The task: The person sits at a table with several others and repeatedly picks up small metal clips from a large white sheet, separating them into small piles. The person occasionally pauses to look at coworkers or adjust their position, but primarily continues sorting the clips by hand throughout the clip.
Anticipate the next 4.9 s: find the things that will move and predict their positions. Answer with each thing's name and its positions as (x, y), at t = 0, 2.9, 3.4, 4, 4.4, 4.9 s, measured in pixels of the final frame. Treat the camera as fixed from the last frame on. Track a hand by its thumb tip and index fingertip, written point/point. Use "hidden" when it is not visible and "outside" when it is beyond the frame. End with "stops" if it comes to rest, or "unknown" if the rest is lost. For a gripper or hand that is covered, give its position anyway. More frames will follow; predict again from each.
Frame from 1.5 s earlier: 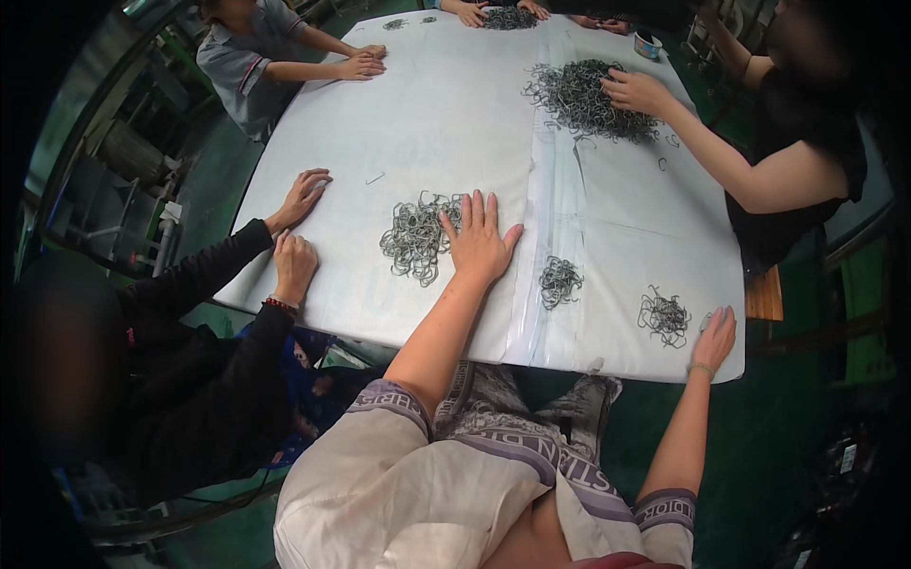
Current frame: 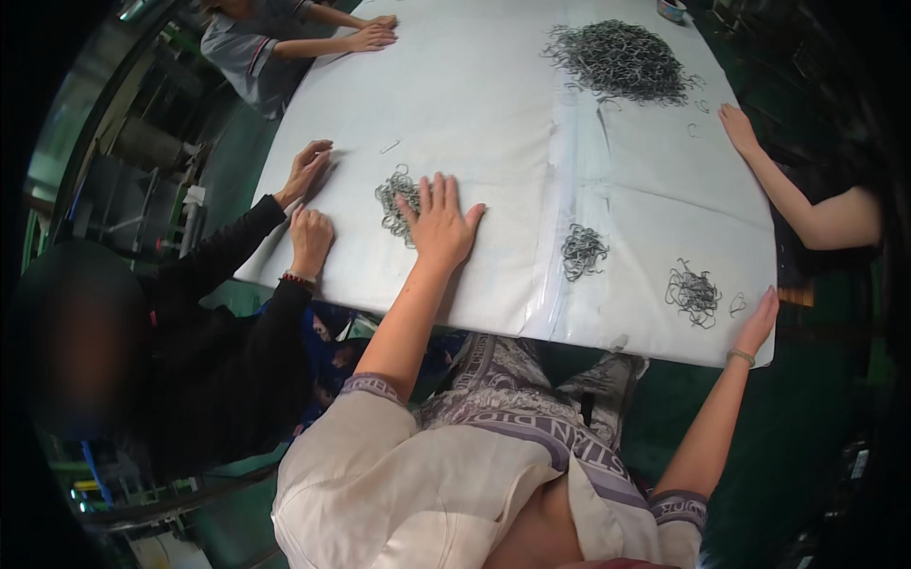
left hand: (471, 203)/(434, 175) (548, 212)/(531, 182) (610, 281)/(616, 233) (679, 266)/(678, 263) (666, 254)/(665, 248) (660, 258)/(664, 252)

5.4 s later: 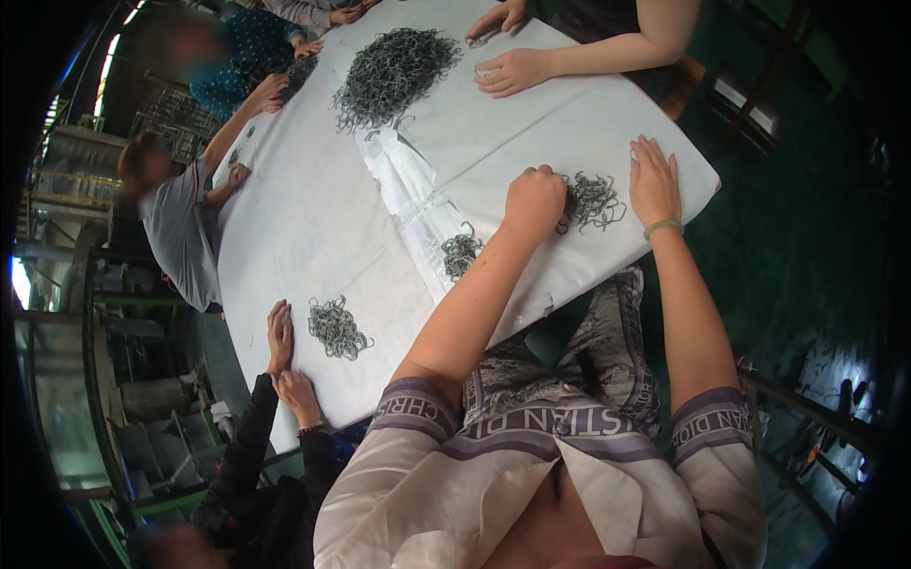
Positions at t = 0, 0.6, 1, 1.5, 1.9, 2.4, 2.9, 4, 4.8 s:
single metal clip: hidden (369, 268) (366, 291) stops
single metal clip: hidden hidden hidden hidden hidden (549, 197) (551, 198) (411, 276) (376, 288)
left hand: (549, 190)/(548, 193) (366, 268)/(365, 267) (520, 216)/(522, 210) (550, 212)/(548, 211) (548, 210)/(545, 208) (542, 206)/(543, 193) (544, 208)/(536, 203) (404, 267)/(392, 268) (565, 203)/(560, 198)

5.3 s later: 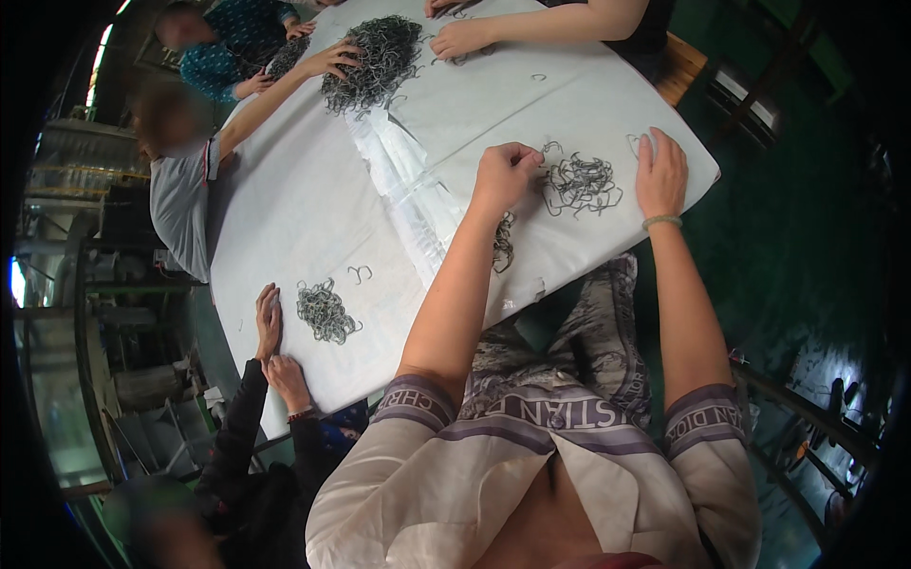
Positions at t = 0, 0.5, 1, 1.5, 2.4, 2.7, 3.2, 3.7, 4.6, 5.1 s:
single metal clip: (548, 154) (521, 164) (526, 165) (524, 167) (521, 159) (502, 161) (364, 269) hidden hidden hidden
left hand: (538, 156)/(534, 161) (506, 156)/(504, 153) (514, 163)/(513, 164) (516, 164)/(517, 159) (507, 164)/(505, 160) (485, 167)/(484, 162) (356, 266)/(342, 251) (354, 268)/(341, 248) (385, 215)/(370, 207) (597, 216)/(583, 170)
right hand: (644, 139)/(654, 129) (646, 139)/(655, 129) (646, 140)/(655, 130) (641, 139)/(652, 129) (628, 140)/(642, 135) (638, 138)/(651, 132) (634, 140)/(648, 133) (578, 151)/(604, 135) (598, 156)/(620, 137) (634, 149)/(655, 133)

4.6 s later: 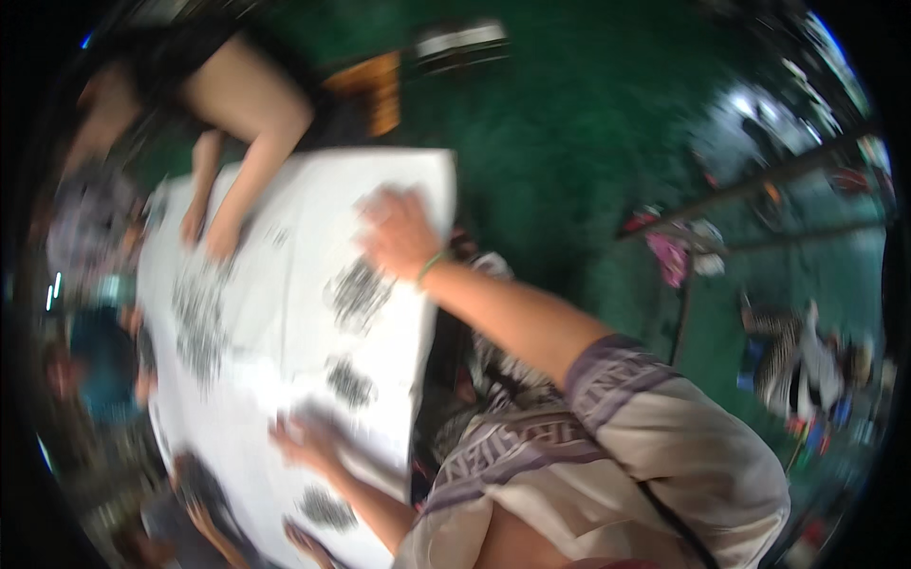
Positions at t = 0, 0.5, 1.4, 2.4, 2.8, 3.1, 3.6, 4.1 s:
single metal clip: hidden hidden hidden hidden (333, 299) (302, 419) (326, 484) (326, 484)
left hand: (293, 417)/(281, 418) (393, 295)/(352, 276) (364, 286)/(355, 285) (382, 274)/(379, 278) (345, 284)/(343, 279) (309, 421)/(305, 421) (360, 334)/(350, 322) (331, 304)/(326, 296)
right hand: (359, 244)/(361, 209) (374, 210)/(377, 177) (376, 208)/(378, 180) stops

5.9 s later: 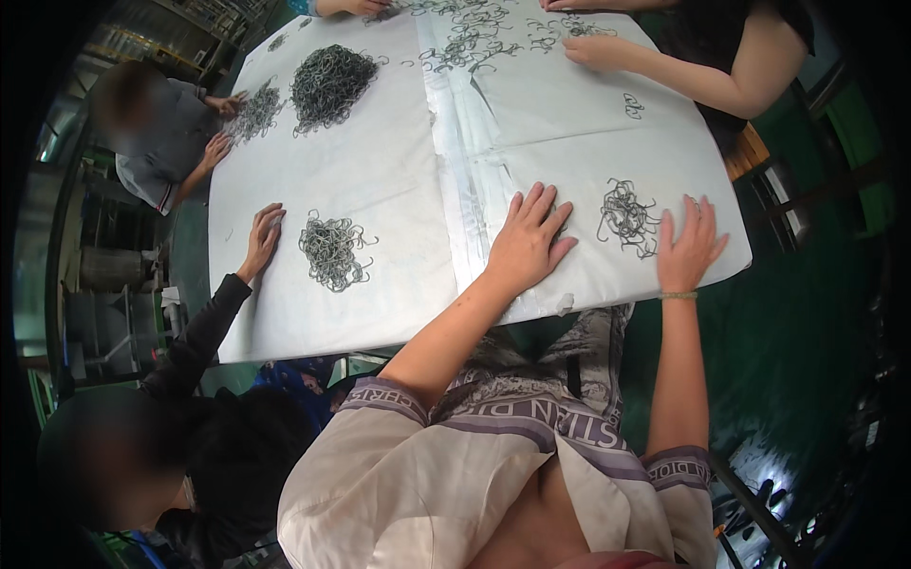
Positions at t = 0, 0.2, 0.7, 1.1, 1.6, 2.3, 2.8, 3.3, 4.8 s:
large tangled clump of metal clips: (332, 85) (332, 85) (332, 85) (332, 85) (332, 85) (332, 85) (342, 84) (349, 88) (355, 74)
left hand: (571, 241)/(567, 205) (560, 225)/(559, 207) (623, 143)/(632, 132) (624, 135)/(623, 134) (555, 203)/(551, 177) (394, 101)/(366, 86) (362, 99)/(346, 83) (338, 73)/(318, 70) (526, 212)/(528, 197)
right hand: (664, 214)/(686, 197) (590, 228)/(601, 190) (612, 225)/(615, 210) (612, 223)/(614, 208) (615, 219)/(619, 204) (628, 227)/(628, 208) (630, 229)/(632, 212) unknown

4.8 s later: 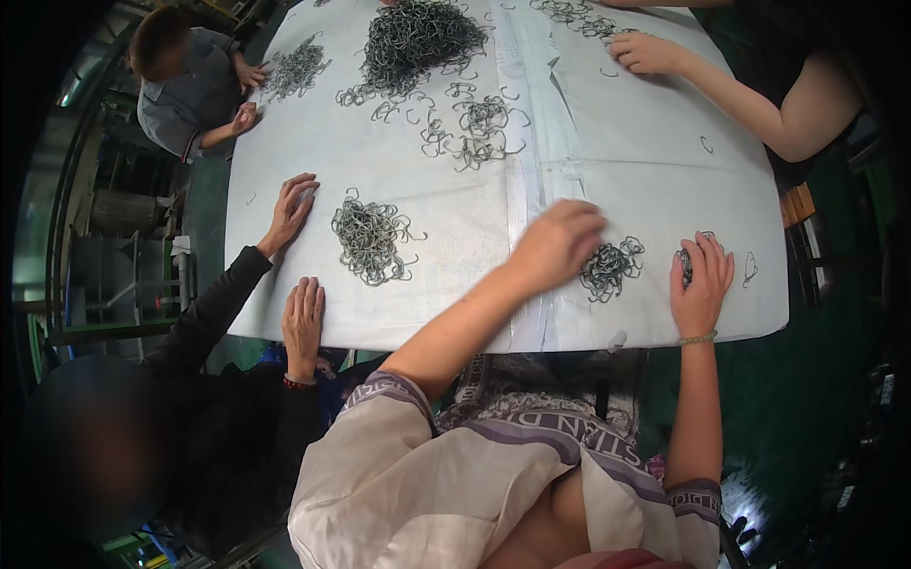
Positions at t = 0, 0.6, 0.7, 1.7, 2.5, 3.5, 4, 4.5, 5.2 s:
left hand: (594, 237)/(599, 221) (532, 198)/(531, 166) (516, 181)/(507, 152) (502, 164)/(511, 159) (492, 188)/(488, 189) (436, 211)/(442, 202) (449, 215)/(466, 199) (471, 211)/(472, 211) (555, 254)/(551, 244)

